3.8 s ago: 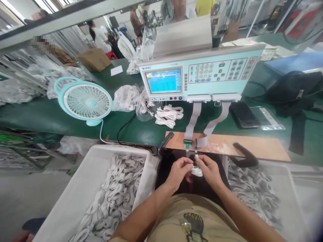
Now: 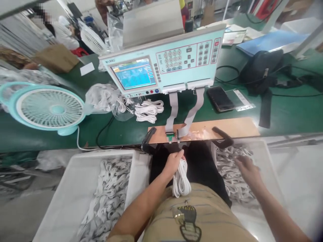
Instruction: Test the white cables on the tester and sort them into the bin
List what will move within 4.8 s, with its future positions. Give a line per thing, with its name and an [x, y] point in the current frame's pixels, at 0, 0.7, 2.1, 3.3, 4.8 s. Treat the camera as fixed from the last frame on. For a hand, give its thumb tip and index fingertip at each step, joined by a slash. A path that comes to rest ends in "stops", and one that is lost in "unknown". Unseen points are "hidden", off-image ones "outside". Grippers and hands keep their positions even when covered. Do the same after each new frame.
coiled white cable: [184, 178] [184, 172] [179, 157] [179, 155] hidden
coiled white cable: [177, 183] [161, 184] [165, 176] [174, 167] [175, 181]
left hand: [184, 149]/[185, 161] [180, 167]/[181, 162] [170, 153]/[172, 151] [169, 144]/[171, 152] [167, 147]/[173, 156]

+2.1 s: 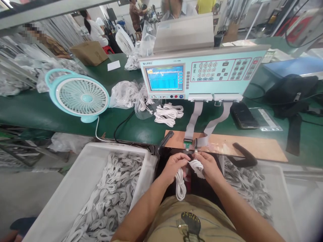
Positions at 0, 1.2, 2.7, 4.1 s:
coiled white cable: [180, 185] [189, 177] [191, 193] [190, 184]
left hand: [188, 162]/[189, 160] [188, 153]/[187, 161] [186, 156]/[190, 166] [192, 168]/[190, 171]
right hand: [195, 155]/[194, 157] [195, 154]/[193, 156] [242, 173]/[243, 174] [197, 183]/[192, 182]

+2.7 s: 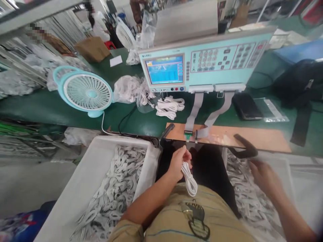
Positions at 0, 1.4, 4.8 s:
coiled white cable: [189, 179] [188, 172] [192, 156]
left hand: [186, 146]/[189, 155] [191, 158]/[189, 160] [123, 159]/[135, 160]
right hand: [241, 163]/[243, 165] [195, 170]/[190, 170] [193, 146]/[192, 145]

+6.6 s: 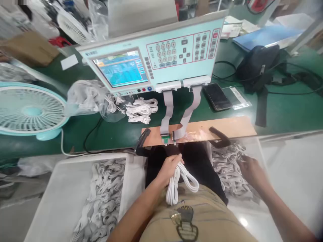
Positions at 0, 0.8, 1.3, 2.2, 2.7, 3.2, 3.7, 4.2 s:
coiled white cable: [189, 179] [172, 175] [172, 160] stops
coiled white cable: [173, 188] [155, 193] [160, 183] [153, 178] [163, 177] [163, 177] [165, 177] [167, 177]
left hand: [182, 153]/[183, 162] [175, 165]/[174, 169] [169, 153]/[170, 155] [166, 151]/[166, 156] stops
right hand: [233, 158]/[233, 157] [177, 173]/[177, 173] [175, 149]/[175, 153] [172, 146]/[175, 152] stops

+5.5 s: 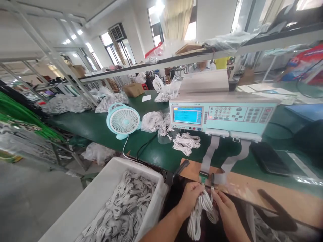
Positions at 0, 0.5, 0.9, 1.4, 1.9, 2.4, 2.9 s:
coiled white cable: [208, 205] [222, 227] hidden hidden hidden hidden hidden
coiled white cable: [195, 222] [203, 235] outside [214, 229] [213, 232] [216, 236] [210, 208]
left hand: [205, 186]/[203, 196] [215, 203]/[212, 211] [217, 200]/[218, 215] [216, 220]/[213, 220] [213, 231]/[212, 223] [215, 225]/[218, 230] [209, 198]/[207, 197]
right hand: [211, 192]/[209, 195] [224, 205]/[224, 216] outside [221, 229]/[214, 222] [223, 227]/[220, 225] [220, 220]/[215, 219] [213, 195]/[212, 198]

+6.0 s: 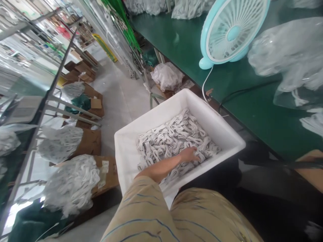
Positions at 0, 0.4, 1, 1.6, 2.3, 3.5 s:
bunch of coiled white cables: hidden [196, 142] [313, 231] outside outside outside
left hand: [196, 155]/[194, 149] [199, 136]/[195, 131] outside outside outside outside

